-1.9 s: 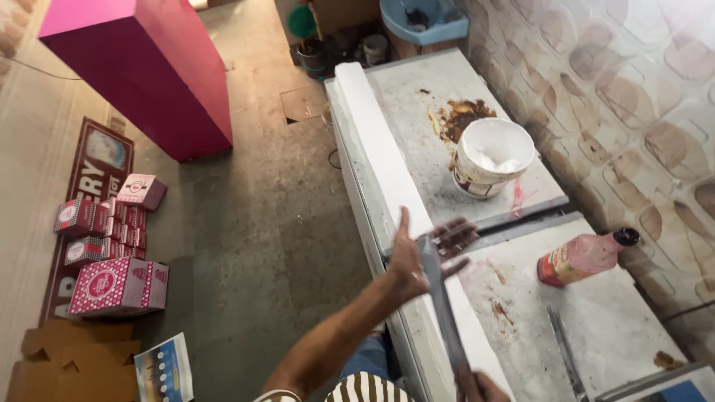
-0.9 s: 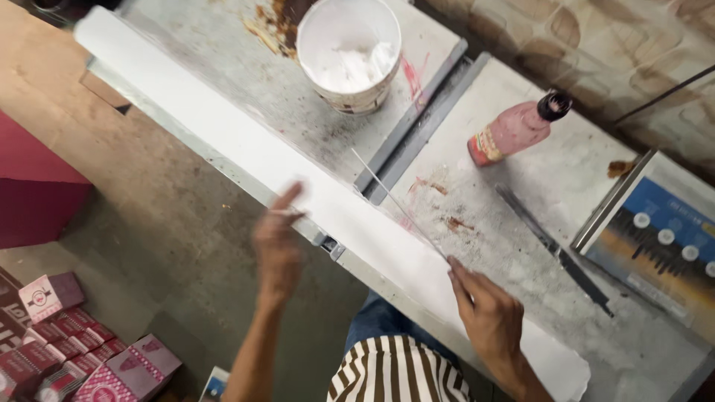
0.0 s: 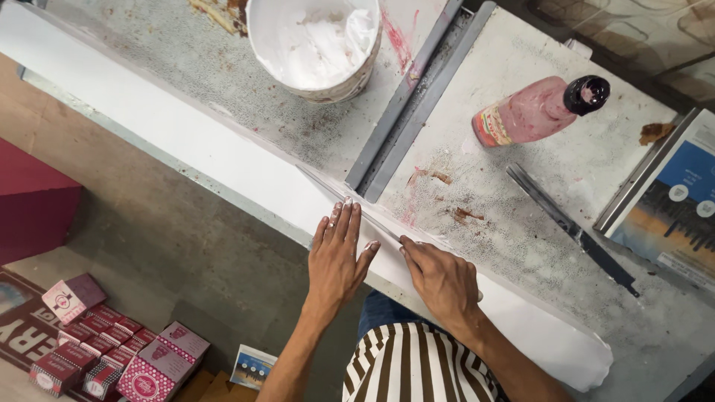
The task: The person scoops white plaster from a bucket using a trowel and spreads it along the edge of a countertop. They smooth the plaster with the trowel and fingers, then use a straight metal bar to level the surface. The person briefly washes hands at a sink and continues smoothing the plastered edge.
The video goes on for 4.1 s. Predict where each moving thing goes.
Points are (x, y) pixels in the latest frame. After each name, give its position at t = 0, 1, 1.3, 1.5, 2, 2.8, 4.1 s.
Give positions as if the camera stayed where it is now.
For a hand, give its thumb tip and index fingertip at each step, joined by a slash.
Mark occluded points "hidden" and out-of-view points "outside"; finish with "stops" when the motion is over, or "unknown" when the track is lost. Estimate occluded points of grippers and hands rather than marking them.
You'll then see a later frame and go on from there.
palette knife with cream handle: (380, 227) (477, 277) (499, 294) (460, 297) (425, 293) (446, 263) (553, 327)
left hand: (376, 244)/(354, 206) (472, 299)/(452, 256) (427, 261)/(476, 241) (410, 271)/(480, 236) (345, 257)/(379, 225) (439, 294)/(419, 242) (487, 309)/(476, 276)
right hand: (405, 256)/(403, 239) (506, 311)/(505, 293) (541, 341)/(534, 327) (516, 340)/(504, 330) (483, 344)/(473, 318) (481, 301)/(477, 278) (596, 379)/(597, 358)

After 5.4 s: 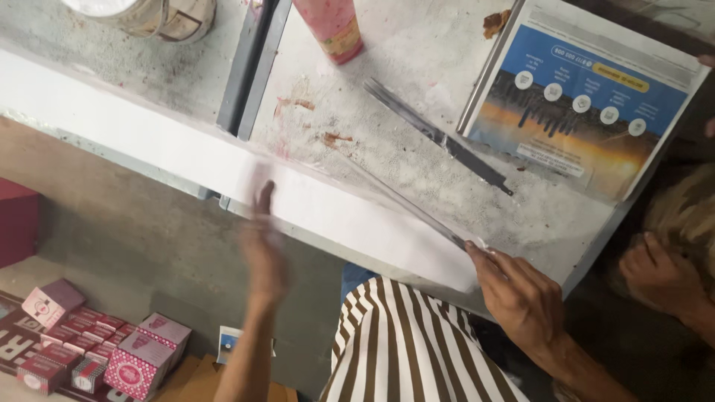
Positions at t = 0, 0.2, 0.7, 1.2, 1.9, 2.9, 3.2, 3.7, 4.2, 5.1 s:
palette knife with cream handle: (431, 221) (420, 236) (411, 240) (433, 249) (564, 315) (404, 190) (366, 174) (229, 159) outside outside
long steel knife with dark handle: (439, 137) (439, 137) (439, 137) (439, 137) (439, 137) (439, 137) (439, 137) (439, 137) (439, 137) (419, 120)
left hand: (273, 206)/(267, 177) (401, 272)/(374, 216) (407, 277)/(380, 226) (427, 292)/(405, 240) (463, 303)/(463, 267) (181, 232)/(225, 170) (145, 190)/(208, 123) outside/(20, 35) outside (81, 220)/(108, 210)
right hand: (481, 271)/(473, 249) (459, 269)/(457, 253) (457, 279)/(454, 257) (476, 289)/(473, 269) (614, 370)/(617, 344) (451, 229)/(439, 211) (427, 211)/(402, 191) (294, 206)/(283, 179) (178, 57)/(175, 23) (485, 162)/(501, 150)

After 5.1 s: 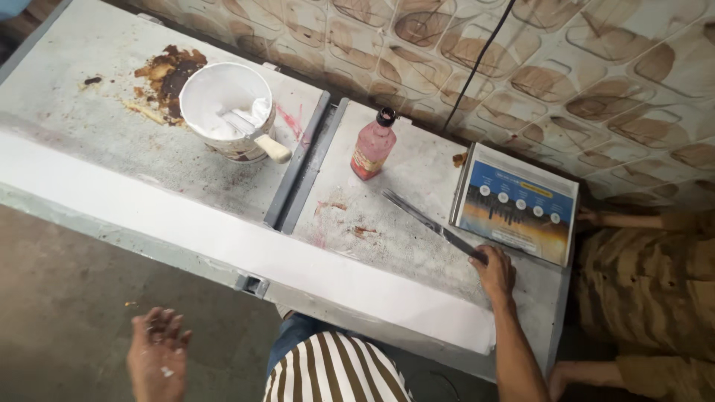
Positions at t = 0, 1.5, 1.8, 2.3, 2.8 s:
long steel knife with dark handle: (436, 227) (419, 240) (248, 239) (37, 133) (104, 123)
left hand: (134, 318)/(158, 309) outside/(135, 397) outside/(11, 384) outside outside
right hand: (470, 260)/(479, 252) (442, 261)/(446, 266) (299, 289)/(297, 297) (127, 204)/(122, 218) (136, 197)/(136, 208)

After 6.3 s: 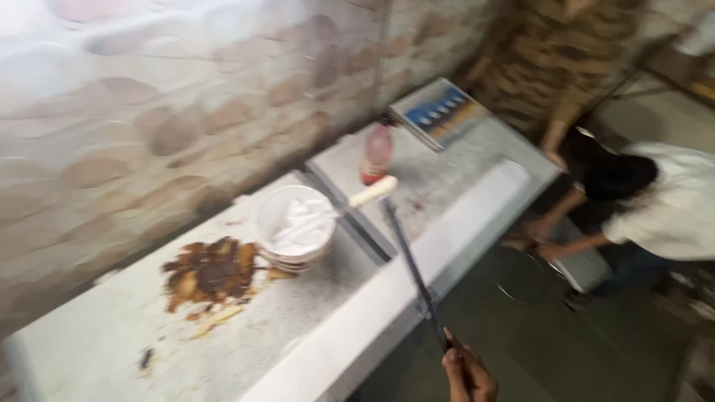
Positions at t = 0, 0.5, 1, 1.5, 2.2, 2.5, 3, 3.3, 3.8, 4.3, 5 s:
long steel knife with dark handle: (417, 279) (240, 323) (272, 310) (305, 289) (259, 305) (253, 318) (187, 280) (253, 283) (323, 296) (320, 296) (280, 330)
right hand: (447, 348)/(448, 333) (332, 364)/(339, 331) (355, 329)/(355, 288) (363, 303)/(350, 281) (313, 312)/(306, 308) (307, 314)/(300, 311) (238, 284)/(247, 281) (299, 305)/(305, 307) (368, 325)/(367, 327) (365, 328)/(365, 316) (362, 358)/(355, 333)

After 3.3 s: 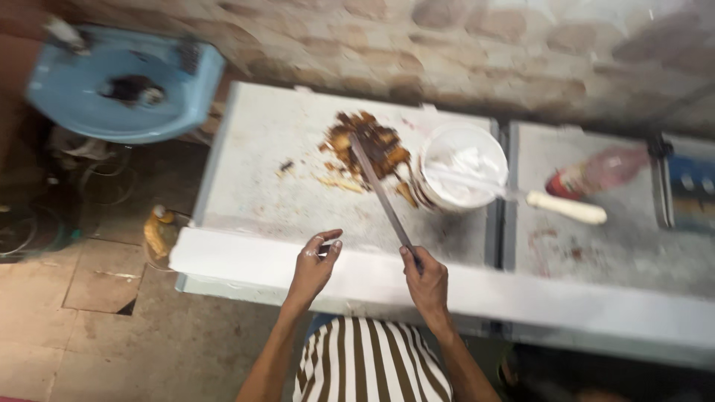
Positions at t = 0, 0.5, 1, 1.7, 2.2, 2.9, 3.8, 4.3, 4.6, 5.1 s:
long steel knife with dark handle: (385, 203) (424, 261) (422, 259) (382, 252) (371, 304) (321, 203) (222, 276) stops
left hand: (338, 243)/(339, 232) (387, 275)/(387, 267) (393, 280)/(391, 273) (411, 264)/(432, 249) (317, 241)/(337, 207) (312, 282)/(282, 261) (278, 275)/(246, 279) (281, 273)/(250, 275) (283, 270)/(252, 271) (280, 276)/(255, 273)
right hand: (403, 249)/(404, 255) (440, 316)/(436, 317) (435, 317)/(442, 308) (421, 334)/(430, 311) (428, 372)/(432, 349) (379, 233)/(378, 220) (237, 243)/(224, 251) (238, 243)/(224, 249) (237, 245)/(224, 252) (234, 243)/(221, 246)

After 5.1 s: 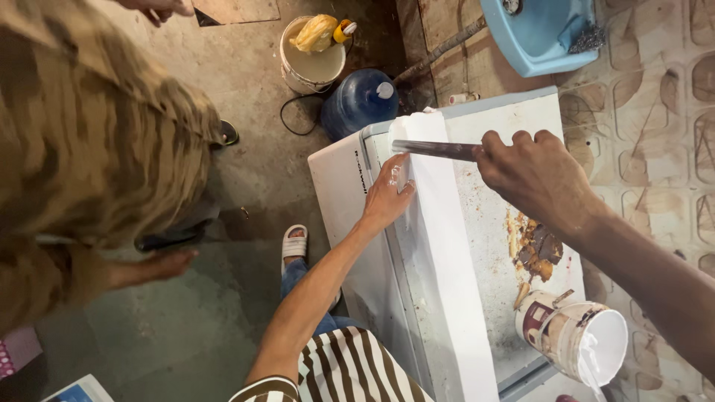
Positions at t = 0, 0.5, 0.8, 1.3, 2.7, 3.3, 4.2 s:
long steel knife with dark handle: (454, 151) (459, 154) (464, 129) (462, 115) (477, 359) outside outside
left hand: (409, 184)/(403, 154) (408, 183)/(408, 156) (408, 166)/(410, 134) (410, 155)/(411, 121) (424, 346)/(428, 316) outside/(424, 383) outside
right hand: (505, 168)/(491, 149) (519, 168)/(501, 149) (525, 151)/(505, 130) (521, 134)/(501, 111) (525, 398)/(522, 374) outside outside

